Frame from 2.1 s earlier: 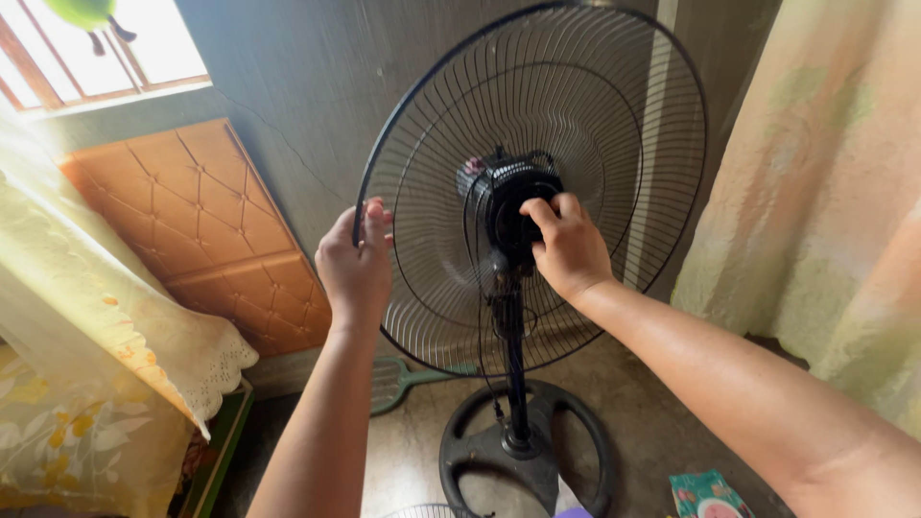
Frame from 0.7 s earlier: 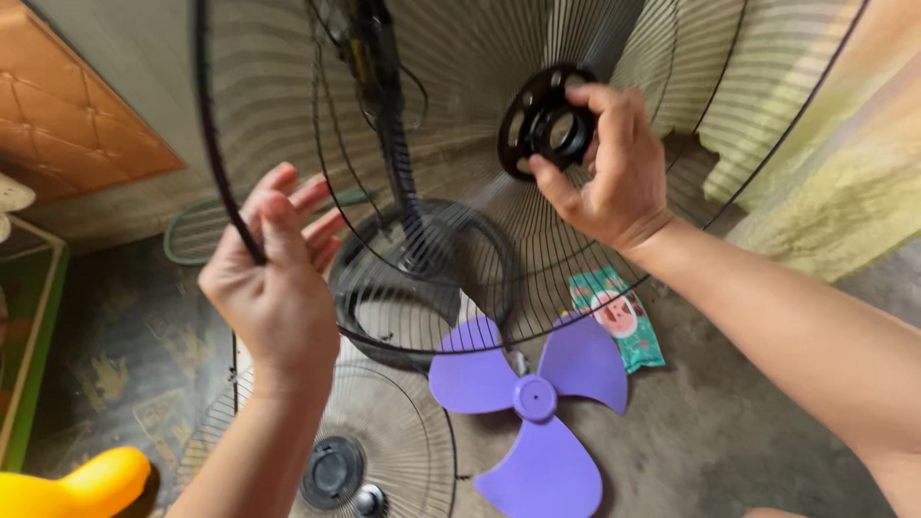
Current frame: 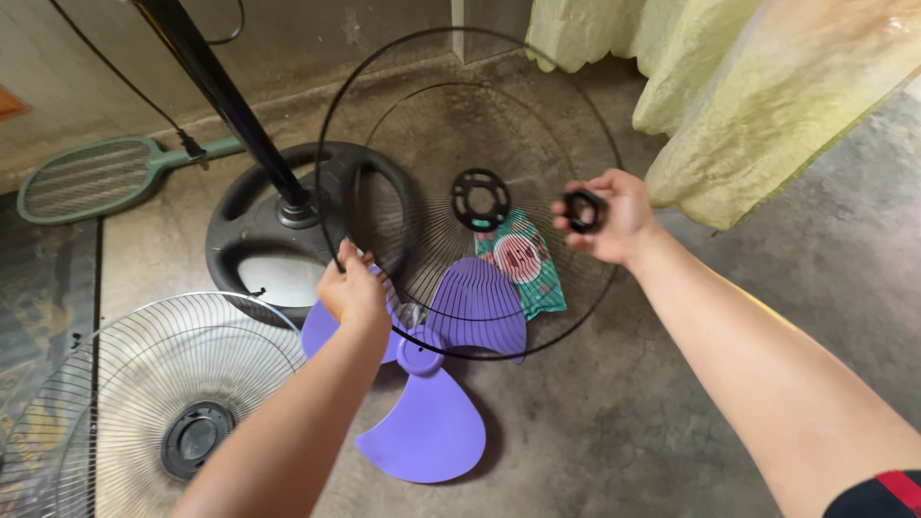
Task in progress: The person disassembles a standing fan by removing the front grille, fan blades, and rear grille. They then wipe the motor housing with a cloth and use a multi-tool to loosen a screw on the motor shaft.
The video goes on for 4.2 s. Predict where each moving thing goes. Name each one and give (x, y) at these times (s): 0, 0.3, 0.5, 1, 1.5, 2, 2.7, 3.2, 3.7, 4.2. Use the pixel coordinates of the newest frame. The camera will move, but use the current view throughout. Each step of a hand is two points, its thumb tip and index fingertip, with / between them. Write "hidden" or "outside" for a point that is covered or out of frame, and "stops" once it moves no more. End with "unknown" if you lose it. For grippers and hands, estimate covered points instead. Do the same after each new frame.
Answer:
black wire rear fan grille: (475, 196) (428, 163) (436, 149) (539, 163) (586, 165) (554, 190) stops
black plastic ring nut: (583, 210) (617, 267) (580, 298) (604, 302) (641, 267) (693, 218) (426, 308) (452, 277) (470, 279) (477, 280)
teal wet wipes pack: (520, 262) (520, 262) (520, 262) (580, 240) (708, 244) (697, 252) stops
black blade cap knob: (239, 454) (239, 454) (239, 454) (239, 454) (239, 454) (239, 454) (239, 454) (256, 397) (277, 329) (461, 296)
left hand: (347, 240)/(364, 252) (330, 256)/(340, 258) (338, 253)/(351, 254) (429, 243)/(441, 252) (514, 238)/(515, 241) (520, 277)/(518, 283) (418, 372)/(392, 373) (266, 424)/(241, 401) (284, 341)/(283, 325) (467, 303)/(455, 296)
right hand: (592, 180)/(575, 191) (606, 243)/(603, 249) (561, 279)/(565, 282) (604, 274)/(606, 279) (698, 288)/(694, 292) (665, 212)/(700, 197) (421, 325)/(419, 297) (448, 301)/(451, 263) (471, 303)/(474, 265) (477, 301)/(488, 267)

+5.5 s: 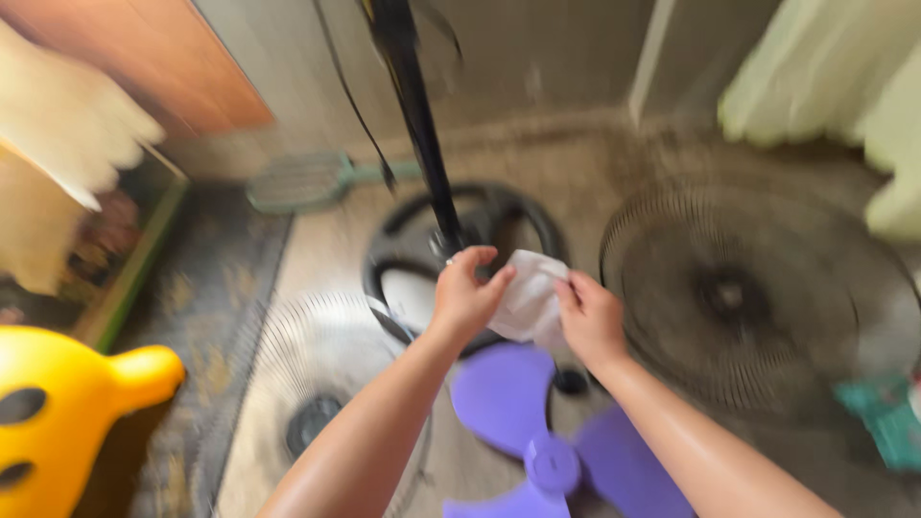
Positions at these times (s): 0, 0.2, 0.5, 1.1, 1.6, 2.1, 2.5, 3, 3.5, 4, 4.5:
white wipe cloth: (530, 296) (528, 266) (493, 153) outside outside (332, 10) outside outside outside outside outside
left hand: (511, 269)/(493, 252) (462, 193)/(452, 173) (333, 54)/(325, 37) outside outside outside outside outside outside outside outside
right hand: (557, 283)/(558, 284) (559, 229)/(554, 248) (525, 153)/(528, 149) outside outside outside outside outside outside outside outside

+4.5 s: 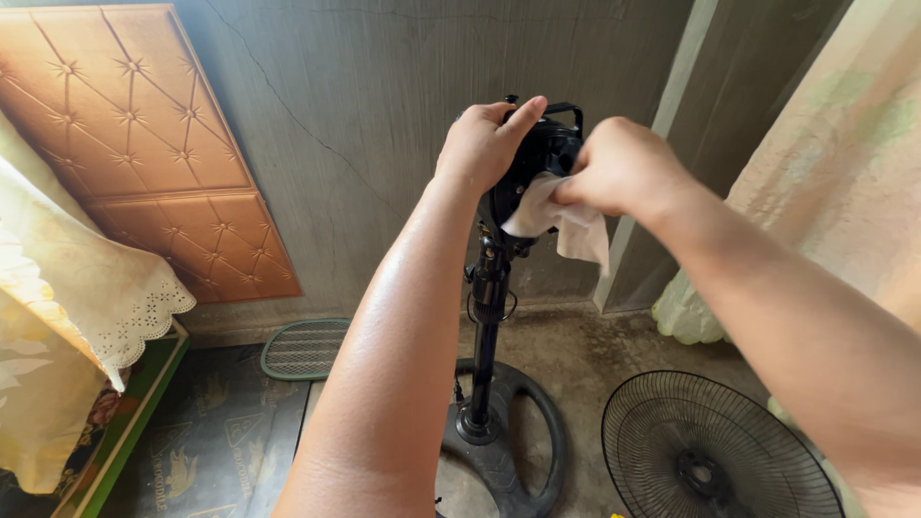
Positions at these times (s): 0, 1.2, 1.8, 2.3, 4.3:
white wipe cloth: (561, 219) (597, 183) (549, 147) (561, 144) (553, 155)
left hand: (545, 103)/(519, 116) (547, 107)/(515, 117) (517, 108)/(510, 125) (509, 202)/(481, 166) unknown
right hand: (570, 193)/(588, 196) (599, 164)/(601, 168) (557, 127)/(537, 106) (571, 120)/(533, 105) (559, 127)/(529, 115)

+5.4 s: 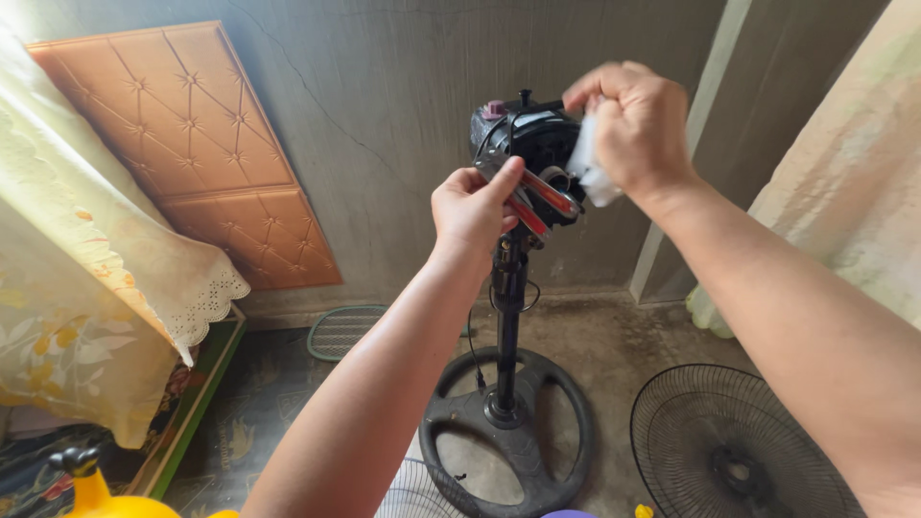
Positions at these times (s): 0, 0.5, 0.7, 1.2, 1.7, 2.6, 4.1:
white wipe cloth: (591, 155) (600, 136) (628, 150) (656, 192) (694, 215) (661, 205) (595, 478)
red and silver multi-tool: (530, 197) (503, 129) (533, 114) (531, 201) (546, 216) (557, 248) (557, 291)
left hand: (514, 164)/(505, 181) (492, 106)/(499, 114) (507, 126)/(508, 142) (515, 254)/(535, 242) (410, 143)/(561, 223) (552, 232)/(552, 274) (559, 304)/(550, 300)
right hand: (610, 102)/(574, 101) (551, 138)/(565, 119) (580, 119)/(581, 115) (589, 132)/(582, 162) (618, 143)/(624, 182) (663, 140)/(631, 151) (583, 267)/(575, 277)

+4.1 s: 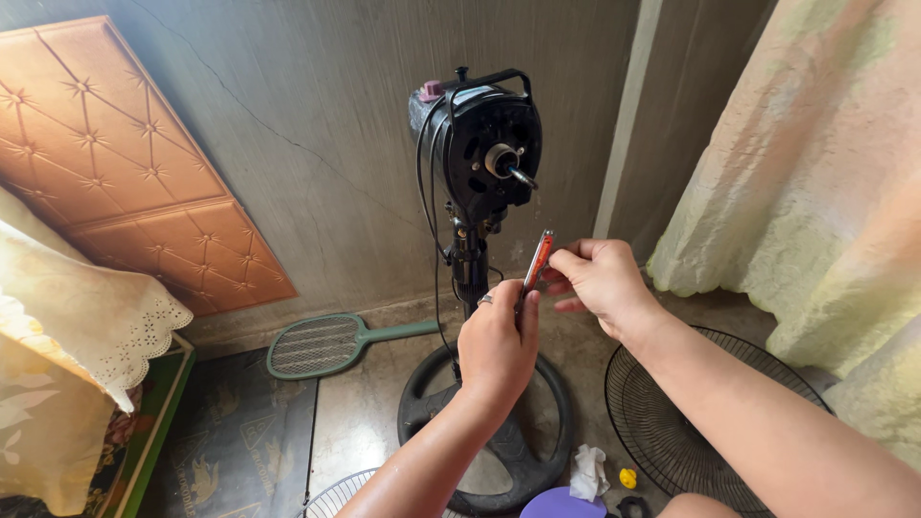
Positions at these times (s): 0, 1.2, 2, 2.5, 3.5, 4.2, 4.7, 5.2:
red and silver multi-tool: (530, 281) (518, 323) (532, 308) (537, 306) (553, 318) (559, 316) (552, 313) (537, 315)
left hand: (533, 294)/(523, 292) (523, 295)/(540, 312) (542, 292)/(559, 301) (546, 283)/(563, 290) (555, 285)/(588, 306) (578, 251)/(583, 288) (571, 244)/(580, 280) (550, 233)/(564, 279)
right hand: (552, 252)/(545, 264) (554, 250)/(546, 243) (572, 198)/(552, 221) (580, 198)/(555, 215) (580, 200)/(569, 206) (574, 226)/(582, 207) (577, 228)/(579, 212) (568, 227)/(562, 219)

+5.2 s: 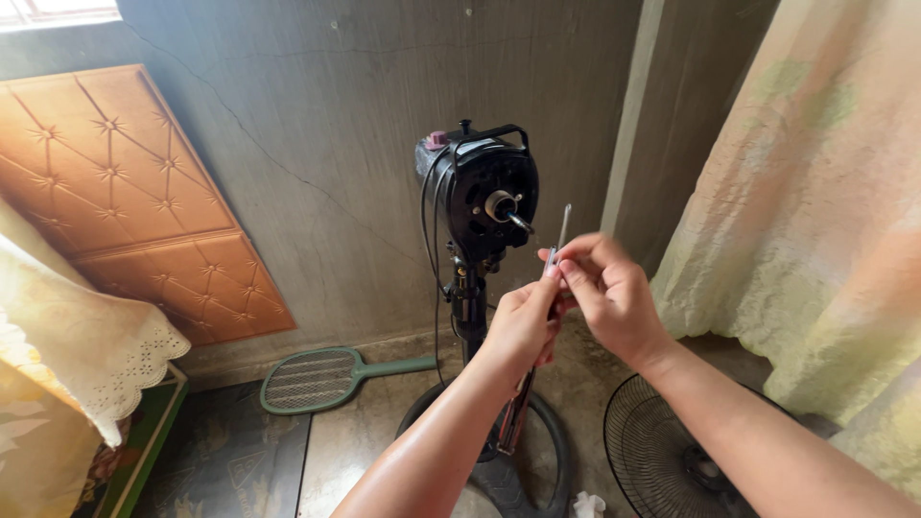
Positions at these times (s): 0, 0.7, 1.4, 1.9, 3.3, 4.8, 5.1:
red and silver multi-tool: (535, 345) (567, 346) (598, 337) (601, 327) (606, 243) (576, 240) (611, 270)
left hand: (549, 268)/(561, 311) (552, 289)/(567, 298) (581, 274)/(592, 280) (587, 270)/(597, 278) (480, 109)/(479, 89) (519, 135)/(506, 126) (518, 136)/(509, 128)
right hand: (566, 263)/(560, 255) (570, 305)/(563, 312) (617, 311)/(592, 335) (618, 307)/(596, 334) (594, 252)/(587, 236) (578, 258)/(579, 224) (570, 251)/(566, 252)

